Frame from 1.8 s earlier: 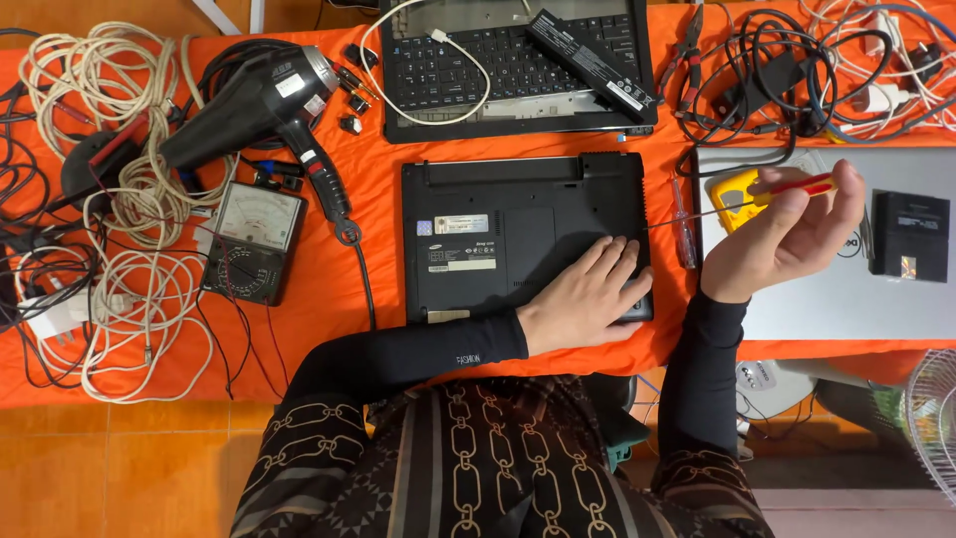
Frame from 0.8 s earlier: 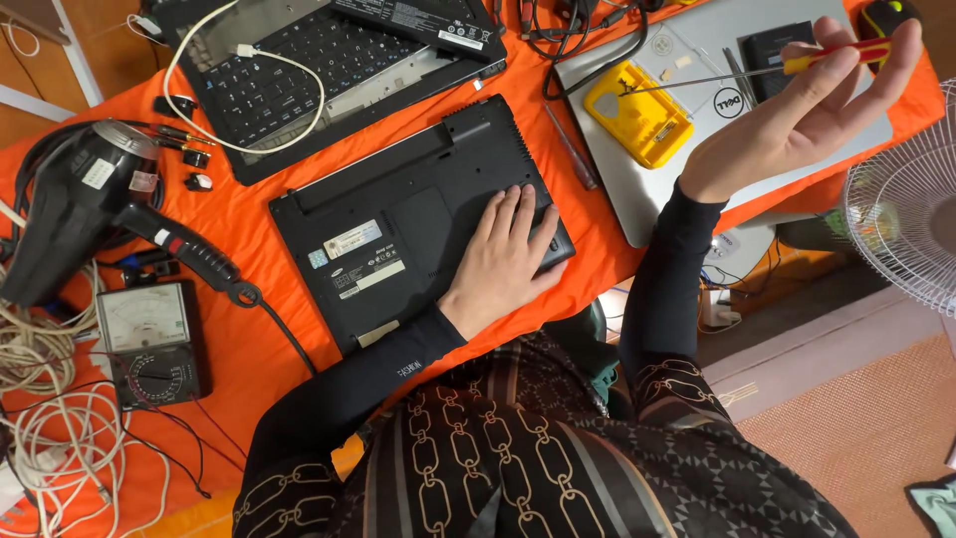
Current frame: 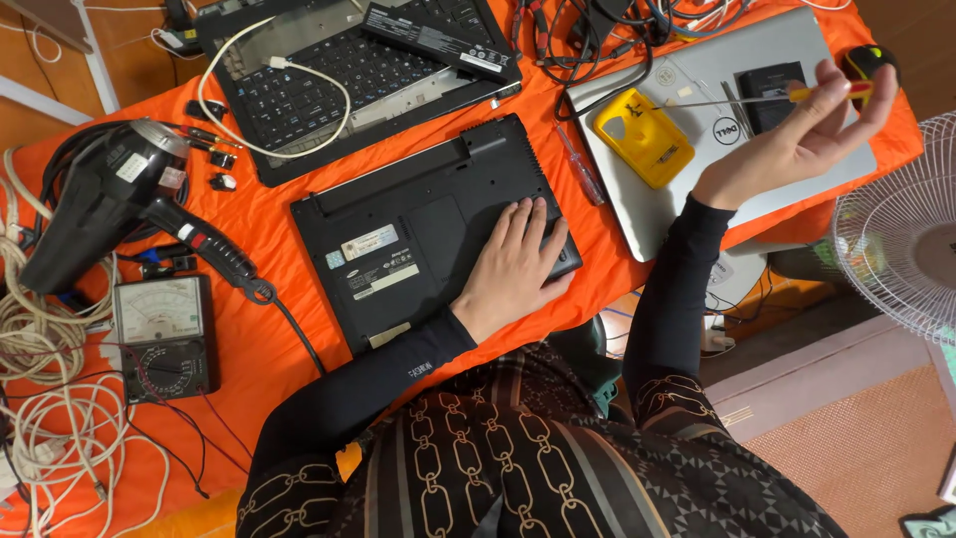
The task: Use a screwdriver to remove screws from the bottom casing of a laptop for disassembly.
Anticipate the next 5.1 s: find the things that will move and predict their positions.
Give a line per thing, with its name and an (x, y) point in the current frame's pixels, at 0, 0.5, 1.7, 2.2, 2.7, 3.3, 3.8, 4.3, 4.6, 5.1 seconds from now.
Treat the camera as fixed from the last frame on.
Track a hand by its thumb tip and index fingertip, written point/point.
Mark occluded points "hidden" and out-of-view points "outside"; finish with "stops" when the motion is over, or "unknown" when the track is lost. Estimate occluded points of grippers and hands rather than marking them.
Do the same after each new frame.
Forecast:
red and yellow screwdriver: (780, 97) (716, 28) (525, 112) (509, 150) (521, 148) (518, 164) (523, 154) (520, 164) (502, 146) (522, 148)
left hand: (572, 274)/(559, 218) (572, 276)/(569, 220) (564, 281)/(556, 224) (568, 283)/(555, 235) (568, 285)/(557, 230) (566, 293)/(558, 242) stops
right hand: (844, 93)/(892, 75) (753, 16)/outside (539, 92)/(554, 67) (497, 156)/(507, 126) (517, 150)/(516, 137) (504, 178)/(518, 157) (524, 160)/(526, 136) (521, 161)/(521, 136) (491, 154)/(496, 131) (511, 155)/(524, 126)

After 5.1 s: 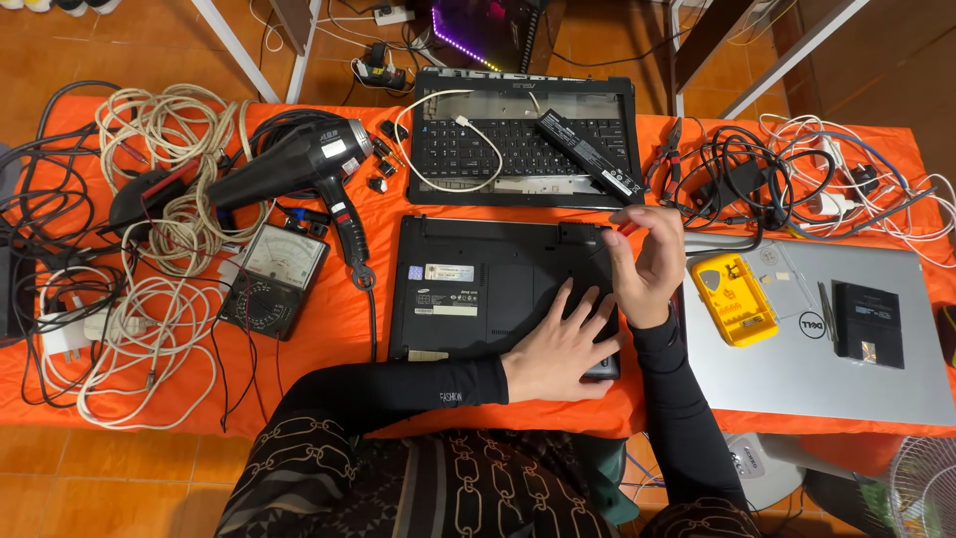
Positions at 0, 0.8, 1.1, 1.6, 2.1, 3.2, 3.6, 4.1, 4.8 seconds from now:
right hand: (607, 234)/(629, 212) (615, 231)/(636, 214) (629, 234)/(646, 208) (626, 228)/(645, 206) (625, 232)/(642, 204) (631, 231)/(648, 210) (616, 234)/(636, 216) (622, 234)/(637, 209) (626, 237)/(639, 213)

